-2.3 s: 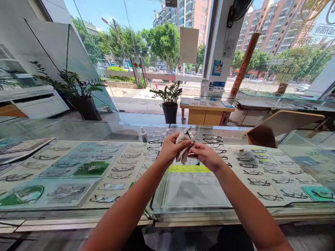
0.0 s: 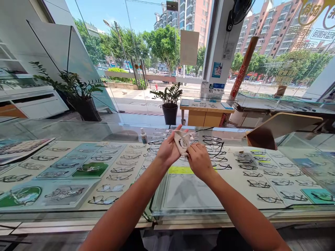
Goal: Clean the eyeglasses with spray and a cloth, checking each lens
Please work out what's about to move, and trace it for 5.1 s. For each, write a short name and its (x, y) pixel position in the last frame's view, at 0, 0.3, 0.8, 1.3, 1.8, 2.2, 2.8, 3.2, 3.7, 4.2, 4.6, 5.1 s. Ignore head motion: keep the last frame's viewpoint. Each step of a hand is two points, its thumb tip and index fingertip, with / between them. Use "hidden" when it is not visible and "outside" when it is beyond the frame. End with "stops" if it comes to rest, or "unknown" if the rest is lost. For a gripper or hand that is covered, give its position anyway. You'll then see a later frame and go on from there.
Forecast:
black-framed eyeglasses: (185, 142) (182, 140) (192, 141) (195, 140) (190, 102) (190, 91) (193, 93) (193, 93) (193, 93) (194, 92) (194, 91) (197, 92)
beige cleaning cloth: (181, 142) (173, 140) (169, 133) (164, 125) (156, 110) (147, 102) (155, 102) (155, 102) (156, 101) (159, 104) (159, 105) (161, 105)
left hand: (176, 130)/(182, 125) (165, 125)/(170, 123) (195, 152)/(190, 131) (190, 146)/(184, 129) (184, 109)/(160, 89) (179, 102)/(155, 77) (183, 103)/(165, 82) (183, 102)/(166, 83) (185, 103)/(167, 80) (186, 101)/(171, 82) (186, 104)/(168, 82) (186, 102)/(173, 85)
right hand: (188, 153)/(186, 155) (186, 153)/(187, 156) (200, 145)/(201, 151) (209, 139)/(205, 138) (201, 120)/(221, 97) (201, 111)/(222, 86) (208, 108)/(222, 89) (207, 107)/(222, 90) (206, 108)/(219, 91) (208, 107)/(223, 89) (209, 108)/(220, 91) (211, 108)/(228, 88)

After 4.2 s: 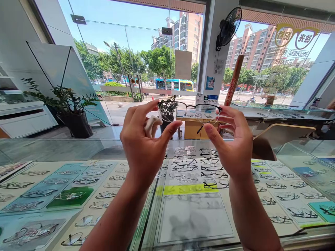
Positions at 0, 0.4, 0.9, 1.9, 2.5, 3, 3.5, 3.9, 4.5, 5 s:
beige cleaning cloth: (152, 126) (152, 128) (155, 127) (153, 129) (152, 129) (154, 126) (159, 125) (160, 125) (155, 129) (159, 130)
left hand: (182, 122)/(165, 103) (182, 125)/(162, 103) (181, 122)/(167, 105) (186, 131)/(164, 105) (185, 129)/(162, 105) (184, 124)/(163, 106) (185, 123)/(171, 108) (185, 122)/(168, 101) (182, 124)/(153, 102) (187, 125)/(161, 103)
right hand: (205, 127)/(219, 108) (206, 127)/(216, 109) (208, 128)/(225, 107) (204, 127)/(210, 108) (203, 127)/(209, 111) (205, 125)/(215, 109) (209, 127)/(226, 104) (204, 131)/(223, 104) (209, 125)/(215, 104) (228, 117)/(222, 109)

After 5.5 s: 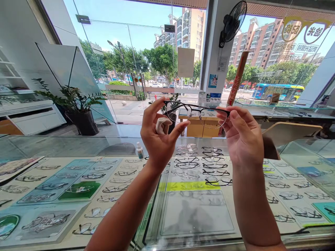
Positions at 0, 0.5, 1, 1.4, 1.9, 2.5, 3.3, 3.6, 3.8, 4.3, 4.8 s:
black-framed eyeglasses: (195, 113) (195, 114) (195, 114) (198, 116) (201, 118) (208, 141) (210, 147) hidden hidden hidden hidden
beige cleaning cloth: (163, 125) (157, 127) (157, 126) (181, 151) (182, 156) (167, 143) (177, 151) (176, 152) stops
clear-framed eyeglasses: hidden hidden hidden hidden hidden hidden hidden (198, 155) (197, 158) (194, 159) (191, 152)
left hand: (190, 122)/(165, 98) (190, 128)/(164, 98) (188, 121)/(166, 100) (189, 115)/(194, 124) (196, 119)/(202, 134) (182, 148)/(168, 152) (186, 159)/(173, 161) (194, 167)/(187, 168) (189, 167)/(185, 169) (184, 174)/(184, 175) (186, 155)/(183, 157)
right hand: (231, 114)/(224, 108) (230, 113)/(226, 111) (232, 112)/(224, 110) (201, 127)/(200, 122) (202, 129)/(201, 125) (211, 142)/(210, 142) (210, 137)/(208, 139) (204, 153)/(202, 155) (204, 156)/(204, 156) (203, 159)/(204, 161) (206, 157)/(207, 159)

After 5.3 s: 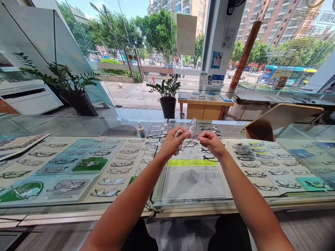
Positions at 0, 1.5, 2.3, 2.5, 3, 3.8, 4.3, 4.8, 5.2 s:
beige cleaning cloth: (178, 135) (182, 141) (185, 138) (185, 138) (175, 132) (183, 138) (158, 125) (159, 130) (161, 134)
clear-framed eyeglasses: (192, 131) (197, 134) (195, 133) (195, 133) (191, 131) (195, 131) (206, 127) stops
left hand: (190, 132)/(187, 136) (195, 137)/(194, 141) (195, 138)/(192, 141) (196, 137)/(192, 141) (184, 128)/(183, 132) (195, 136)/(194, 138) (165, 119)/(165, 121) (147, 125)/(133, 125) (144, 130)/(141, 132)
right hand: (199, 139)/(199, 140) (200, 137)/(202, 139) (199, 135)/(210, 122) (200, 136)/(210, 121) (203, 140)/(204, 125) (189, 144)/(188, 134) (200, 135)/(197, 129) (202, 135)/(199, 129) (202, 134)/(199, 129)

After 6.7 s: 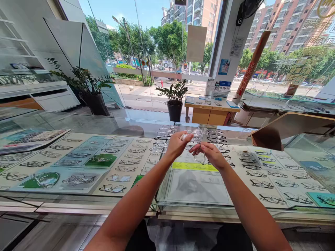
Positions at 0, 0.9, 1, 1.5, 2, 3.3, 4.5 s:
beige cleaning cloth: (184, 138) hidden hidden hidden hidden (194, 149) (195, 153)
clear-framed eyeglasses: (199, 142) (210, 134) (210, 135) (210, 135) (210, 136) (207, 136) (206, 134)
small spray bottle: (185, 137) (158, 117) (156, 120) (147, 129) (146, 131) (150, 132) (150, 132)
left hand: (193, 134)/(185, 143) (164, 120)/(159, 121) unknown
right hand: (200, 146)/(193, 151) (213, 134)/(206, 135) (213, 134)/(206, 135) (213, 134)/(207, 135) (214, 134)/(206, 135) (209, 137)/(202, 138) (208, 137)/(201, 138)

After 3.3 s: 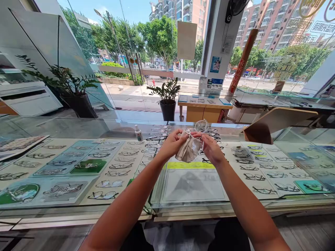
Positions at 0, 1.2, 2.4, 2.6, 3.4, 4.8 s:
beige cleaning cloth: (187, 149) (189, 152) (194, 149) (195, 149) (194, 148) (197, 150)
left hand: (190, 135)/(185, 136) (193, 139)/(195, 140) (201, 149)/(201, 146) (203, 147)/(201, 144) (202, 143)/(198, 145) (198, 140)/(195, 149)

